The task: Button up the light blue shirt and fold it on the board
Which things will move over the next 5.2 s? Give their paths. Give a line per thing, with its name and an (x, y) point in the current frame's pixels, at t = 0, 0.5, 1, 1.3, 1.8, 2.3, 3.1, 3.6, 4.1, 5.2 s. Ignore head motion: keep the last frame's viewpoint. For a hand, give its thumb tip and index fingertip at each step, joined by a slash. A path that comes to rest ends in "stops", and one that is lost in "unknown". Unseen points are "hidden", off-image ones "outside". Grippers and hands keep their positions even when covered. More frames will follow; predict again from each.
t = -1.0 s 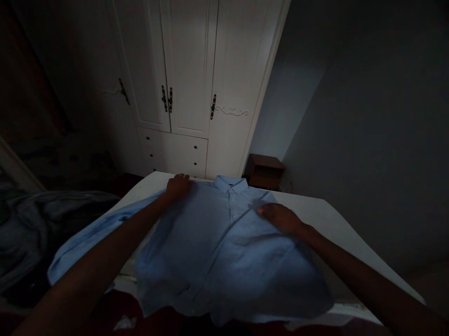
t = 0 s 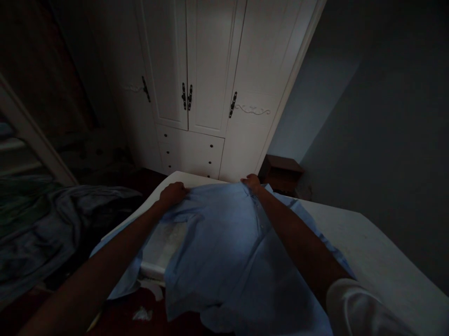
light blue shirt: (242, 250) (245, 248) (249, 257) (249, 262) (260, 270) (261, 281) (261, 287) (265, 328) (268, 306) (273, 278)
left hand: (189, 189)/(184, 192) (174, 201)/(158, 210) (131, 238)/(132, 235) (116, 231)/(123, 230) (188, 240)/(194, 237) (164, 294)/(173, 279) (81, 314)/(94, 307) (120, 199)/(135, 188) (185, 216)/(173, 198) (198, 215)/(199, 211)
right hand: (241, 178)/(245, 179) (238, 182)/(240, 184) (231, 188)/(227, 182) (205, 210)/(199, 205) (214, 221)/(202, 213) (141, 276)/(122, 266) (145, 271)/(128, 263) (114, 223)/(136, 148) (203, 141)/(216, 134) (303, 326)/(280, 283)

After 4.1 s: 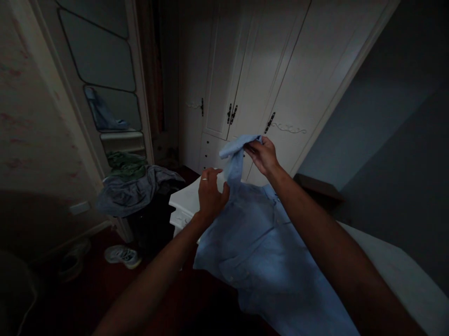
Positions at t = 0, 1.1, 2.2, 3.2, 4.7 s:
light blue shirt: (270, 247) (279, 251) (279, 253) (268, 251) (264, 239)
left hand: (227, 184)/(223, 172) (228, 198)/(229, 196) (225, 200)/(231, 195) (230, 192)/(228, 198) (224, 198)/(223, 200)
right hand: (248, 141)/(255, 139) (293, 268)/(283, 248) outside (276, 209)/(272, 207) unknown

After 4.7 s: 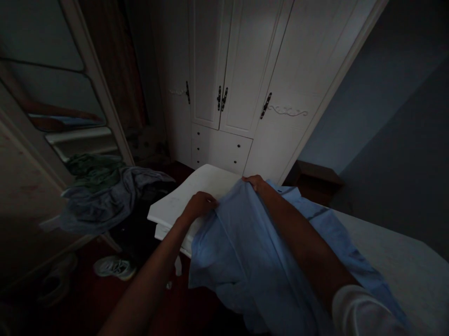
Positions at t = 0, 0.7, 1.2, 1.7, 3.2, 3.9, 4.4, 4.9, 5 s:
light blue shirt: (270, 254) (277, 261) (278, 256) (283, 257) (285, 265) (285, 269) (288, 270) (277, 270) (276, 268)
left hand: (217, 204)/(217, 206) (231, 211)/(238, 200) (248, 219)/(242, 203) (248, 218)/(242, 202) (249, 217)/(242, 202) (248, 217)/(242, 201) (240, 203)/(238, 201) (213, 209)/(216, 201) (214, 209)/(215, 199)

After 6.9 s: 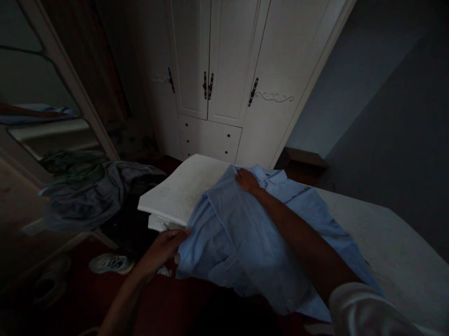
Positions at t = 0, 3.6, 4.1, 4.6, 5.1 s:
light blue shirt: (267, 235) (259, 245) (259, 246) (270, 259) (273, 263)
left hand: (192, 230)/(187, 244) (179, 334)/(171, 335) outside/(203, 323) (214, 332)/(223, 309) (213, 330)/(222, 317)
right hand: (236, 174)/(236, 173) (383, 334)/(366, 315) outside/(364, 329) outside outside

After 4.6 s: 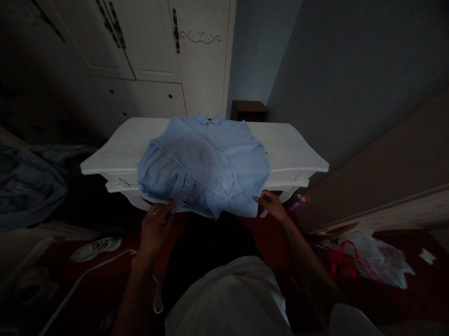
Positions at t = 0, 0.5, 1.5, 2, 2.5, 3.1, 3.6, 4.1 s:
light blue shirt: (205, 168) (205, 168) (208, 175) (207, 176) (208, 173) (204, 165) (201, 153) (196, 158)
left hand: (173, 211)/(177, 202) (167, 206)/(173, 200) (155, 219)/(183, 198) (161, 206)/(184, 198) (163, 200)/(178, 196) (172, 188)/(174, 189) (162, 170)/(164, 172) (150, 179)/(158, 185)
right hand: (256, 197)/(261, 201) (251, 206)/(252, 201) (258, 186)/(263, 184) (249, 181)/(238, 187) (249, 186)/(236, 188) (241, 169)/(235, 172) (243, 147)/(240, 150) (244, 164)/(240, 170)

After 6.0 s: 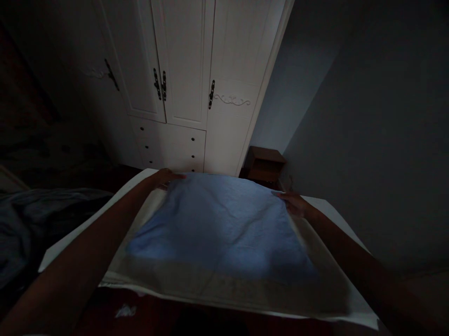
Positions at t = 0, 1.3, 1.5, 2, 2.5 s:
right hand: (274, 195)/(276, 197) (309, 278)/(320, 279) (313, 282)/(321, 285) (313, 280)/(315, 269) (238, 245)/(240, 214)

